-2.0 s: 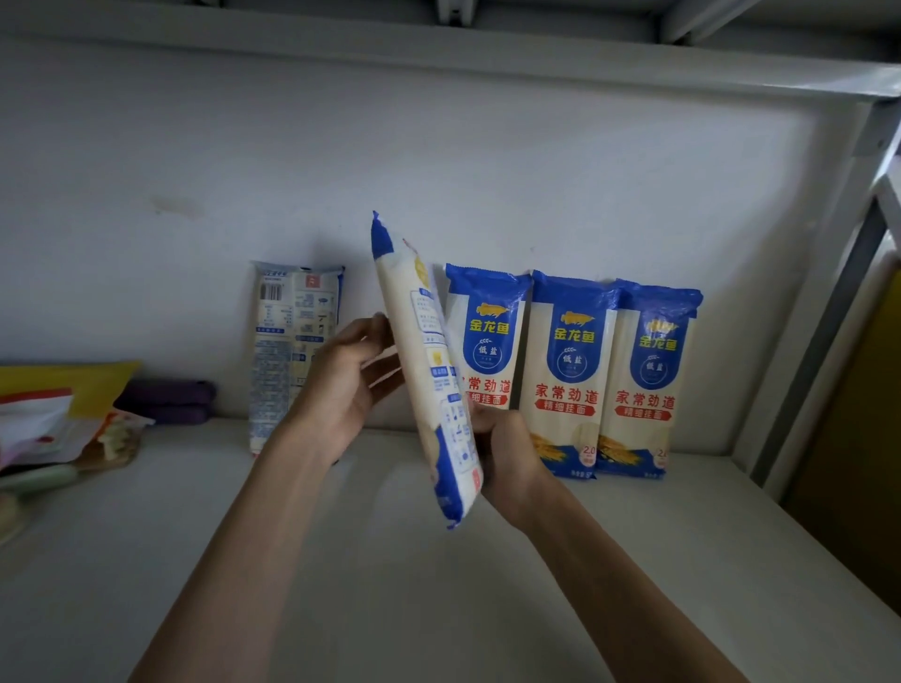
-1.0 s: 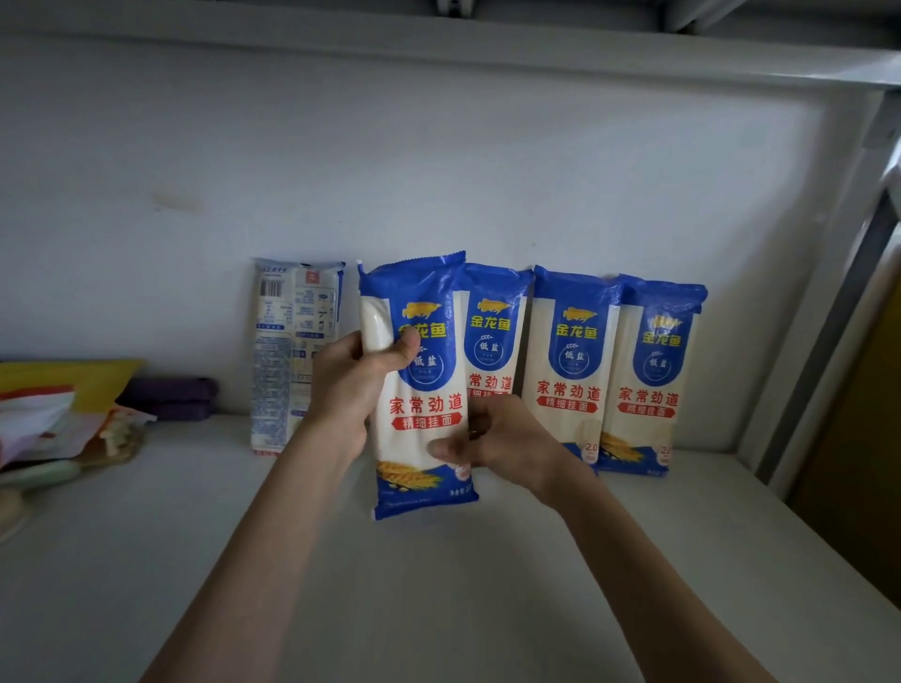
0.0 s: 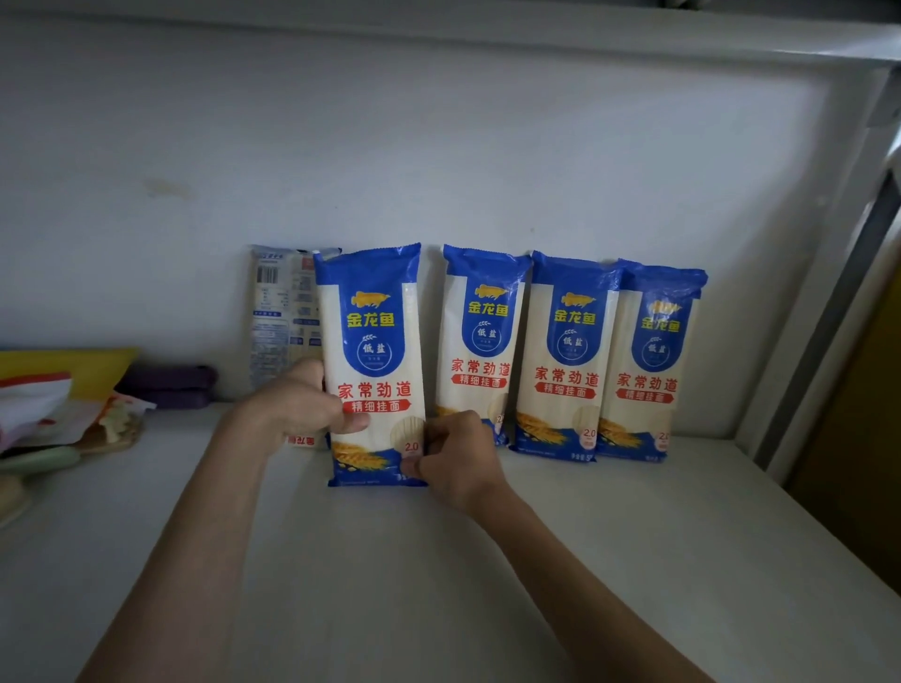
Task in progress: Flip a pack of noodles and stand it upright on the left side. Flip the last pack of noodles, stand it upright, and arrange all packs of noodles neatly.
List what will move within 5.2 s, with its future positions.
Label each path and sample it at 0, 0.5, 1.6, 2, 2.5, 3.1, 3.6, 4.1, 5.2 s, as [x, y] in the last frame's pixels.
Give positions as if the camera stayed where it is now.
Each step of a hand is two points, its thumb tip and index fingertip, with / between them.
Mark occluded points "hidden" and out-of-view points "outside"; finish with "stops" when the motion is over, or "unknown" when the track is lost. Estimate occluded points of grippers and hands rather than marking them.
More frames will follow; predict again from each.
blue and white noodle pack: [373, 368] [378, 357] [387, 350] [384, 347] [391, 348] [392, 347] [383, 345] [349, 335] [349, 335]
blue and white noodle pack: [287, 341] [287, 341] [287, 341] [287, 341] [287, 341] [287, 341] [287, 341] [287, 341] [282, 367]
blue and white noodle pack: [480, 348] [480, 348] [479, 349] [476, 348] [478, 349] [475, 351] [463, 349] [406, 343] [406, 343]
left hand: [369, 434]/[371, 396] [379, 391]/[365, 362] [400, 433]/[359, 400] [400, 428]/[354, 388] [408, 419]/[369, 391] [411, 419]/[378, 392] [405, 422]/[375, 392] [337, 393]/[326, 355] [297, 375]/[279, 357]
right hand: [405, 457]/[411, 428] [412, 445]/[414, 423] [465, 418]/[491, 412] [476, 431]/[485, 419] [485, 427]/[492, 417] [497, 431]/[502, 420] [485, 426]/[498, 415] [379, 392]/[390, 375] [295, 413]/[311, 407]

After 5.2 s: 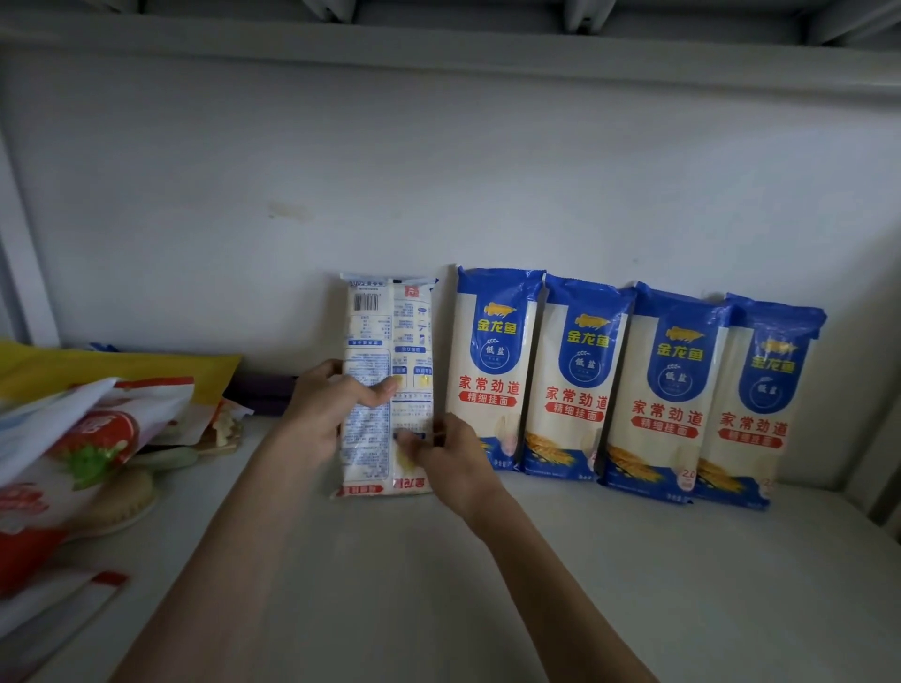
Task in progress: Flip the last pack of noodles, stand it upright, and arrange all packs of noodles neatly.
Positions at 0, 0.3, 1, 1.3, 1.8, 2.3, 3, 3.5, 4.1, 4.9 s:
blue and white noodle pack: [387, 384] [423, 371] [449, 395] [415, 373] [426, 370] [406, 338] [498, 356] [491, 390] [455, 389] [407, 373]
left hand: [401, 393]/[380, 374] [381, 315]/[408, 349] [433, 343]/[443, 344] [416, 330]/[402, 328] [410, 315]/[404, 318] [374, 304]/[367, 308] [355, 305]/[431, 351] [462, 430]/[463, 396] [440, 438]/[442, 399] [394, 443]/[393, 404]
right hand: [399, 431]/[410, 425] [459, 400]/[452, 396] [446, 430]/[405, 462] [483, 392]/[461, 406] [482, 412]/[477, 389] [489, 388]/[475, 390] [586, 340]/[584, 340] [552, 300]/[560, 310] [499, 308]/[501, 311] [418, 463]/[427, 436]

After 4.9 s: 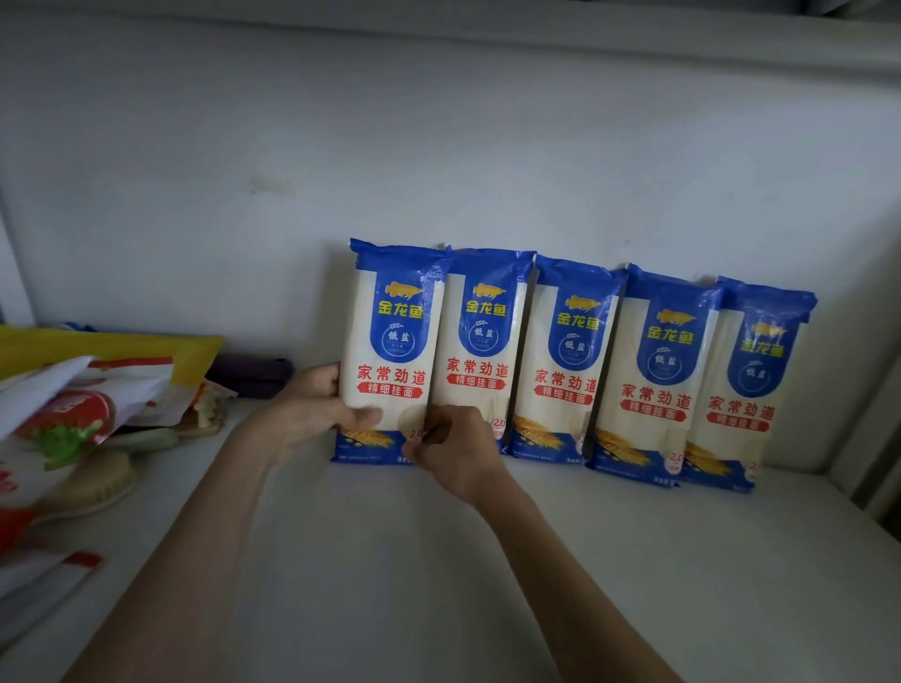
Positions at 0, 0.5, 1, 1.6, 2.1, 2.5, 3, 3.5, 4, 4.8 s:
blue and white noodle pack: [394, 355] [386, 346] [385, 339] [386, 341] [383, 336] [382, 332] [384, 333] [382, 335] [389, 333] [389, 333]
left hand: [381, 425]/[380, 386] [377, 425]/[371, 382] [389, 419]/[344, 382] [409, 409]/[361, 400] [402, 408]/[357, 393] [402, 404]/[359, 389] [408, 405]/[368, 386] [408, 409]/[364, 392] [645, 470]/[615, 435] [677, 426]/[616, 378]
right hand: [406, 444]/[415, 418] [402, 440]/[403, 421] [383, 447]/[383, 435] [410, 414]/[405, 409] [439, 415]/[441, 410] [538, 424]/[600, 402] [519, 436]/[585, 415] [689, 435]/[764, 424] [722, 448]/[734, 426] [740, 446]/[747, 418]

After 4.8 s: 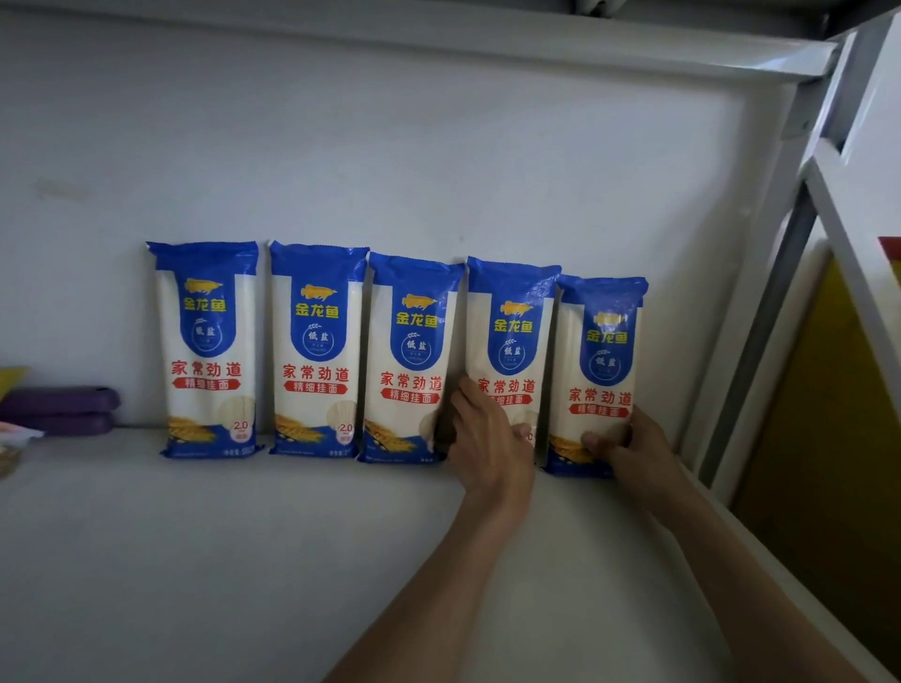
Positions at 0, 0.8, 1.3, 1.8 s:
left hand: [527, 422]/[467, 378] [488, 433]/[441, 378] [416, 445]/[368, 392] [330, 404]/[259, 360]
right hand: [585, 436]/[594, 408] [575, 438]/[617, 419] [538, 451]/[594, 432] [546, 454]/[604, 427]

